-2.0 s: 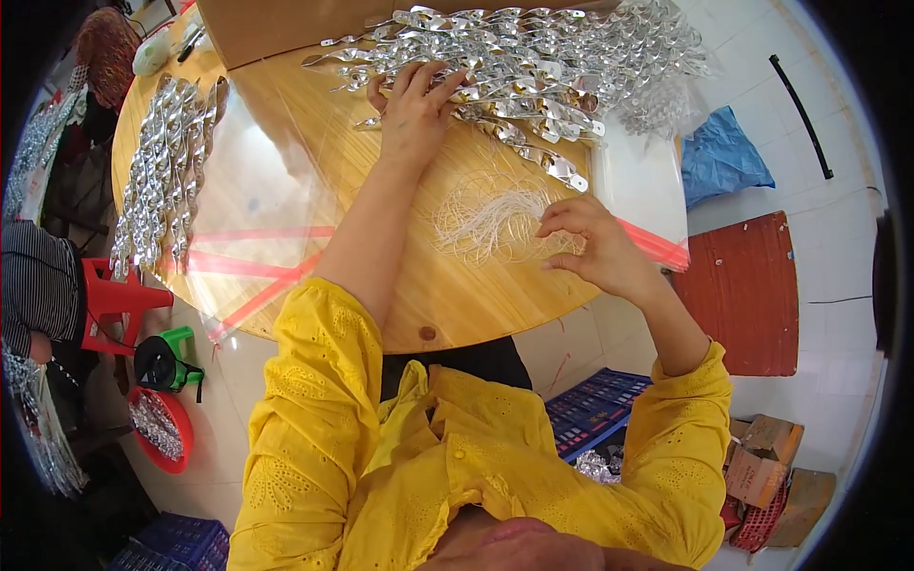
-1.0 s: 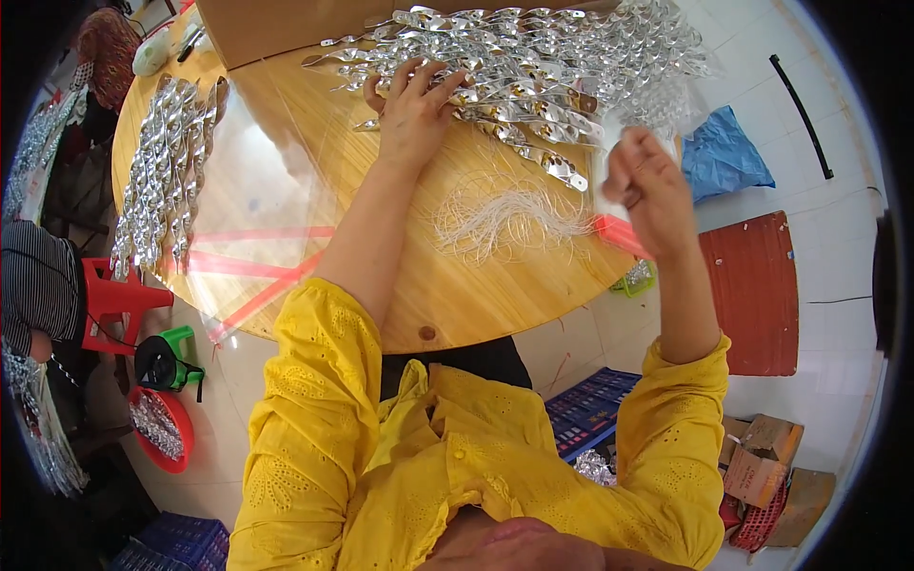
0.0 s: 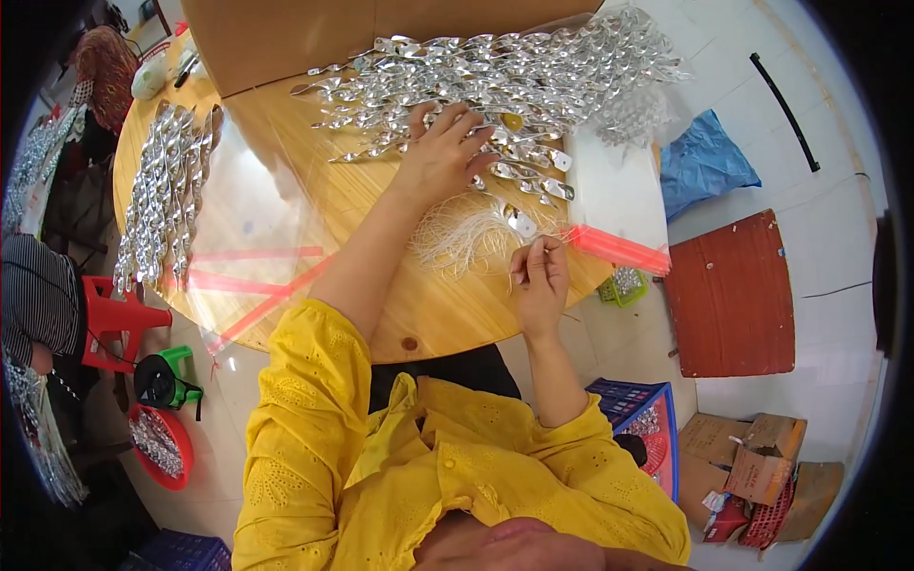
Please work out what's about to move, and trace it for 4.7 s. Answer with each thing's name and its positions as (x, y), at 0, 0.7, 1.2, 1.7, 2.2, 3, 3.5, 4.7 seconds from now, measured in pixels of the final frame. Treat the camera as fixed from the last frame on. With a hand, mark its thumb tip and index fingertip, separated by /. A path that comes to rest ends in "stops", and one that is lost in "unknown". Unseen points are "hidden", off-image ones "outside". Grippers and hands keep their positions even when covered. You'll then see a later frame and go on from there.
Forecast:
silver twisted spiral rod: hidden (458, 136) (161, 249) (289, 404) (336, 413) (369, 399) stops
thin white string: (531, 246) (529, 238) (500, 221) (455, 253) (408, 289) (408, 322) (388, 326) (389, 328)
left hand: (492, 160)/(493, 135) (470, 128)/(470, 120) (78, 319)/(72, 242) (283, 404)/(286, 369) (351, 377)/(344, 342) (357, 323)/(387, 315) (355, 326)/(387, 331) (355, 330)/(385, 329)
right hand: (539, 246)/(531, 246) (535, 242)/(523, 244) (513, 226)/(502, 225) (463, 262)/(463, 256) (417, 287)/(421, 277) (421, 326)/(426, 316) (410, 339)/(414, 332) (410, 344)/(416, 339)

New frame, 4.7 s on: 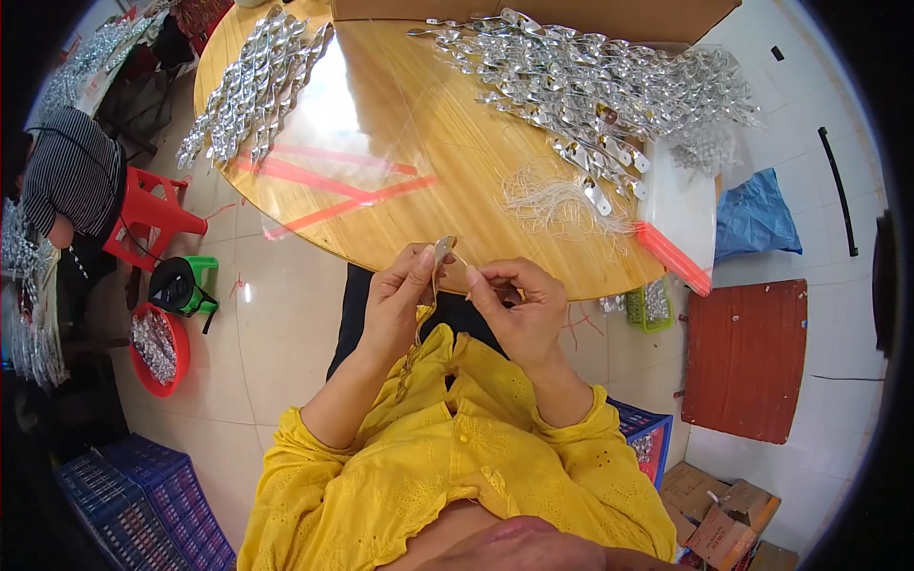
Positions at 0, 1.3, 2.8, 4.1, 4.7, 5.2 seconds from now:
silver twisted spiral rod: (417, 331) (417, 339) (401, 308) (408, 318) (403, 326) (400, 335)
thin white string: (461, 260) (444, 278) (458, 236) (451, 212) (475, 212) (480, 205)
left hand: (428, 253)/(454, 263) (435, 259)/(458, 261) (401, 214)/(415, 218) (445, 204)/(449, 193) (460, 211)/(466, 206) (478, 218)/(484, 213)
right hand: (477, 281)/(484, 278) (456, 278)/(481, 209) (505, 244)/(499, 225) (471, 225)/(469, 210) (501, 236)/(504, 218) (496, 213)/(500, 198)

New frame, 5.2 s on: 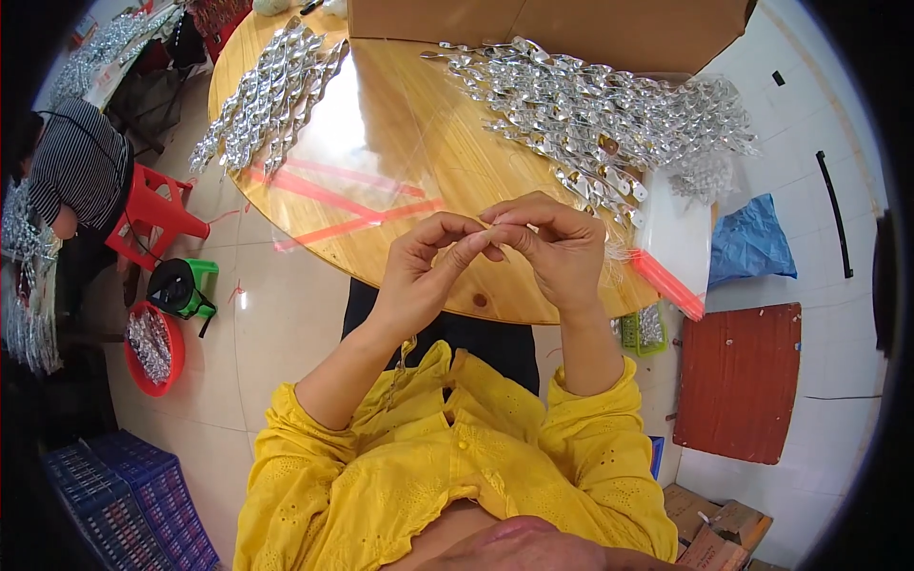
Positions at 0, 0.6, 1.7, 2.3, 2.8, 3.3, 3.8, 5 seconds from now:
silver twisted spiral rod: (404, 348) (392, 343) hidden (376, 360) (376, 352) (347, 173) (258, 79) hidden
thin white string: (486, 228) (468, 244) (476, 283) (475, 279) (477, 264) hidden hidden hidden
left hand: (483, 241)/(489, 237) (454, 250)/(464, 224) (473, 288)/(476, 302) (410, 283)/(418, 300) (406, 295)/(427, 281) (291, 267)/(301, 247) (240, 124)/(239, 110) (401, 313)/(408, 293)
right hand: (500, 237)/(505, 223) (493, 258)/(525, 241) (483, 291)/(472, 277) (547, 246)/(544, 239) (576, 229)/(579, 225) (586, 217)/(582, 196) (539, 283)/(539, 272) (623, 167)/(617, 167)

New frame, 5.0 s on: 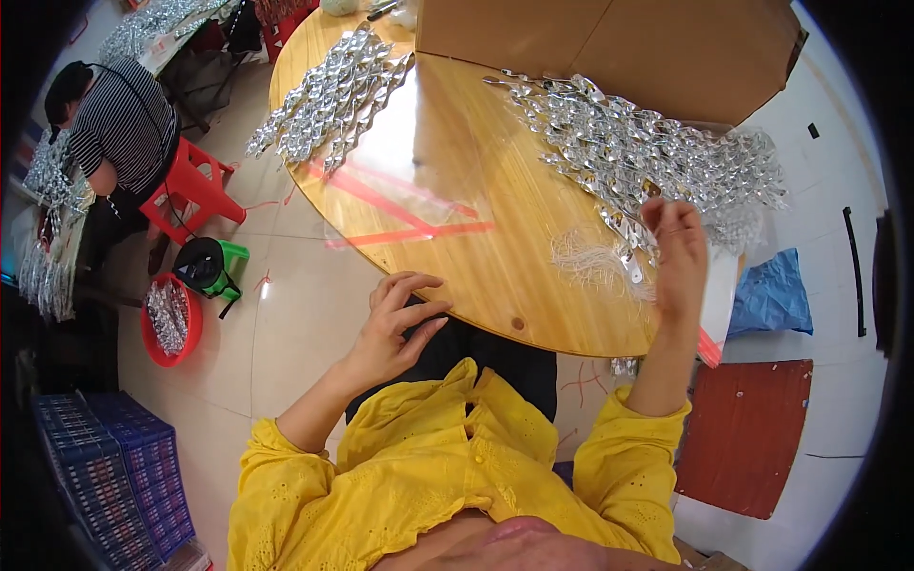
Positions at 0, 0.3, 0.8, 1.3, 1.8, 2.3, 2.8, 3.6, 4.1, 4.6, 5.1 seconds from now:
thin white string: (640, 236) (687, 229) (611, 260) (607, 257) (599, 265) (582, 266) (689, 325) (646, 365) (621, 359) (621, 310) (660, 312)
left hand: (440, 325)/(450, 308) (448, 334)/(456, 320) (467, 306)/(478, 292) (531, 260)/(541, 243) (592, 286)/(590, 273) (579, 282)/(579, 276) (571, 261)/(576, 250) (622, 257)/(624, 261) (633, 271)/(641, 273) (637, 293)/(652, 291) (636, 296)/(657, 290)
right hand: (665, 213)/(658, 212) (732, 203)/(726, 191) (632, 258)/(625, 255) (628, 271)/(622, 263) (608, 267)/(603, 263) (593, 279)/(591, 269) (738, 361)/(735, 355) (659, 358)/(660, 355) (632, 346)/(633, 347) (633, 294)/(633, 287) (684, 310)/(683, 302)

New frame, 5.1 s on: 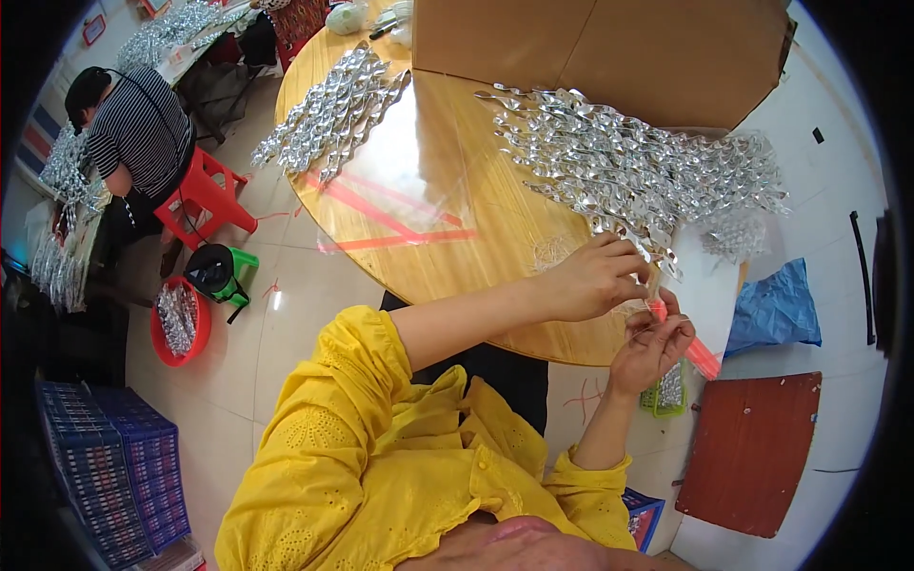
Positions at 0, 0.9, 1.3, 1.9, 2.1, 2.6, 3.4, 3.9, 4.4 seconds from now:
silver twisted spiral rod: (606, 228) (690, 279) (726, 286) (483, 352) (409, 358) (378, 378) (387, 378) (395, 374) (405, 371)
thin white string: (650, 321) (741, 361) (721, 398) (521, 342) (463, 331) (427, 320) (430, 322) (426, 342) (435, 335)
left hand: (624, 304)/(646, 298) (606, 247)/(621, 227) (591, 238)/(608, 225) (503, 364)/(511, 346) (436, 336)/(450, 317) (400, 308)/(428, 317) (409, 315)/(434, 330) (420, 325)/(448, 322) (432, 327)/(453, 330)
right hand: (675, 319)/(674, 310) (792, 363)/(787, 352) (788, 394)/(791, 381) (539, 320)/(533, 316) (492, 311)/(488, 307) (445, 325)/(444, 321) (448, 333)/(449, 325) (433, 345)/(458, 295) (432, 351)/(458, 290)

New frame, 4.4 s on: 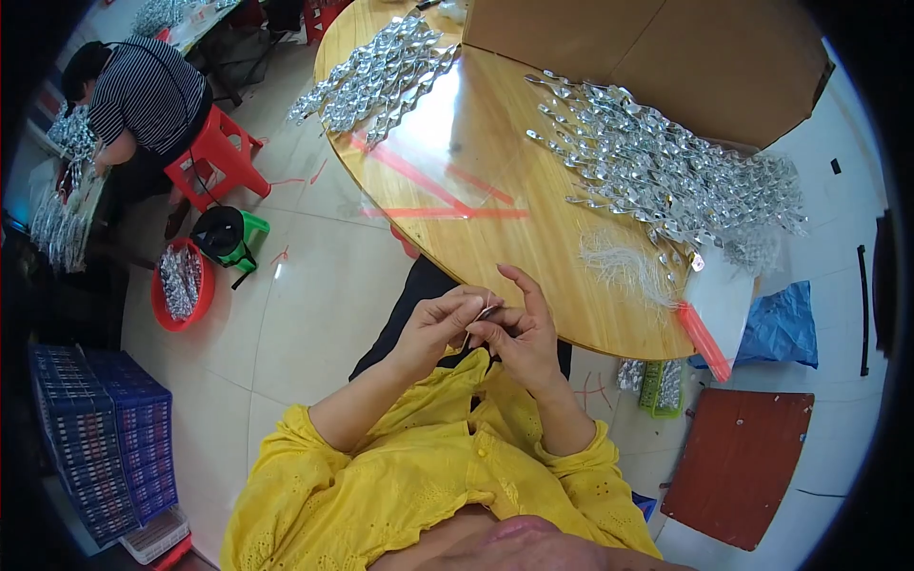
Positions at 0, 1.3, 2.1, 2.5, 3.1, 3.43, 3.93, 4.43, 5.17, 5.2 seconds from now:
silver twisted spiral rod: (446, 350) hidden (468, 346) (488, 331) (475, 333) (450, 337) hidden hidden hidden hidden
thin white string: (480, 314) (543, 293) (527, 279) (527, 280) (532, 284) (520, 277) (526, 299) (512, 308) (488, 350) (486, 353)
left hand: (479, 305)/(498, 310) (503, 274)/(507, 279) (515, 277)/(523, 283) (519, 285)/(529, 288) (515, 294)/(525, 296) (499, 293)/(512, 279) (510, 310)/(521, 304) (508, 314)/(513, 324) (494, 344)/(490, 359) (492, 344)/(490, 357)
right hand: (477, 330)/(505, 269) (582, 301)/(587, 295) (543, 288)/(549, 282) (540, 282)/(536, 278) (544, 283)/(559, 272) (553, 287)/(580, 287) (546, 314)/(555, 303) (521, 338)/(515, 308) (505, 346)/(500, 340) (505, 346)/(500, 340)

